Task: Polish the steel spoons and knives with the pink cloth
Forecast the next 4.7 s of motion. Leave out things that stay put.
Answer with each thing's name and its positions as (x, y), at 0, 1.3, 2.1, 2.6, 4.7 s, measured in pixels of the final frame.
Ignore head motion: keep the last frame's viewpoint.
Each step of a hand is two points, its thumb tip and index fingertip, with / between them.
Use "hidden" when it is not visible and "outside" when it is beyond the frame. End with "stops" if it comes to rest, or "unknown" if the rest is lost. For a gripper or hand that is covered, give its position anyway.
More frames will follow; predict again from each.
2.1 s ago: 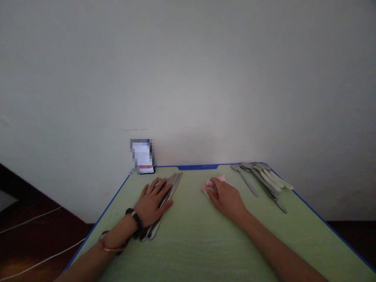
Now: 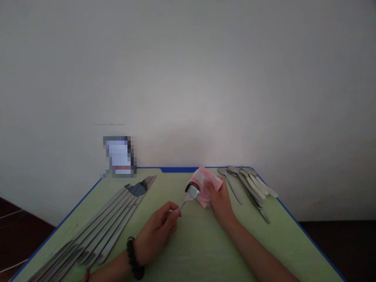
pink and white cloth: (204, 184) (191, 200) (191, 201) (195, 198) (195, 198)
steel spoon: (180, 207) (179, 208) (180, 214) (181, 211) (183, 215)
left hand: (180, 208)/(179, 216) (181, 214)/(180, 225) (181, 220)/(184, 223) (181, 218)/(184, 220) (184, 225)/(174, 241)
right hand: (207, 180)/(211, 180) (196, 189)/(192, 187) (192, 192)/(190, 192) (197, 187)/(196, 188) (194, 190)/(193, 187)

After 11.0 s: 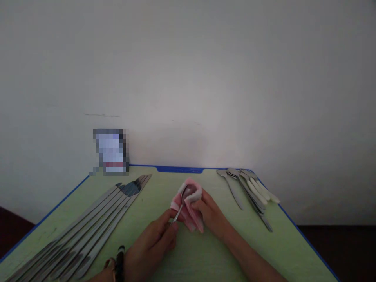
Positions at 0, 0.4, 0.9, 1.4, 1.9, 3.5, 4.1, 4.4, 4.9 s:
pink and white cloth: (187, 204) (186, 200) (201, 189) (195, 192) (196, 190) (196, 195) (195, 197) (201, 191) (190, 202)
steel spoon: (177, 214) (175, 218) (184, 221) (179, 218) (176, 208) (186, 224) (184, 223) (186, 224) (183, 223)
left hand: (177, 223)/(183, 217) (179, 226)/(186, 220) (182, 236)/(178, 252) (178, 227)/(175, 255) (176, 219)/(178, 237) (187, 249)/(179, 271) (186, 247)/(177, 266) (186, 250)/(176, 270) (187, 247)/(177, 274)
right hand: (191, 200)/(185, 193) (189, 192)/(187, 191) (205, 179)/(202, 178) (197, 183)/(191, 187) (206, 178)/(195, 176) (197, 185)/(195, 192) (197, 184)/(194, 191) (205, 180)/(198, 183) (189, 191)/(188, 200)

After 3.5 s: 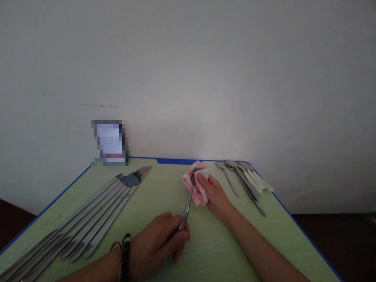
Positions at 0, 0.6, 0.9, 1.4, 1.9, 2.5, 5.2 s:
pink and white cloth: (196, 183) (195, 186) (201, 180) (190, 190) (199, 180) (199, 184) hidden
steel spoon: (187, 209) (185, 208) (187, 209) (184, 208) (188, 213) (190, 207) (179, 197)
left hand: (189, 230)/(181, 250) (187, 229)/(179, 246) (188, 232)/(179, 249) (188, 229)/(179, 252) (188, 236)/(178, 248) (189, 232)/(181, 255) (179, 203)/(177, 223)
right hand: (197, 174)/(195, 181) (197, 174)/(194, 181) (205, 169)/(198, 173) (190, 179)/(189, 188) (204, 169)/(198, 177) (198, 173)/(191, 185) unknown

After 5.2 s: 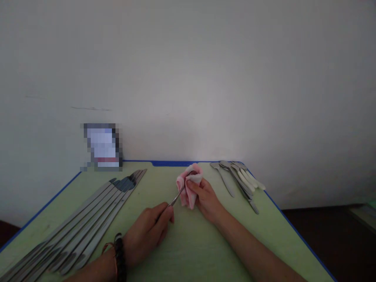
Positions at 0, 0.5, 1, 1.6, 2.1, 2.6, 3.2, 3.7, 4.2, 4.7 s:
pink and white cloth: hidden (189, 186) (187, 187) (189, 185) (186, 187) (188, 185) (184, 184) (193, 177) (184, 186) (191, 180)
left hand: (175, 207)/(172, 226) (178, 213)/(173, 230) (178, 214)/(172, 230) (177, 214)/(168, 234) (178, 214)/(168, 237) (178, 212)/(164, 237) (178, 209)/(171, 223) (179, 212)/(174, 231) (179, 214)/(174, 232) (180, 213)/(170, 232)

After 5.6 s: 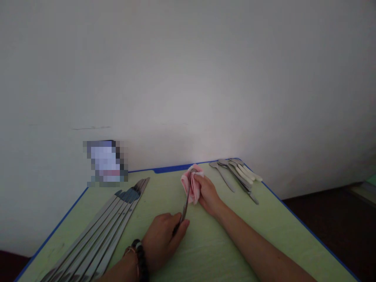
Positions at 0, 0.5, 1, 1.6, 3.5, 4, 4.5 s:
pink and white cloth: (192, 183) (191, 186) (192, 185) (194, 183) (184, 197) (189, 187) (189, 184)

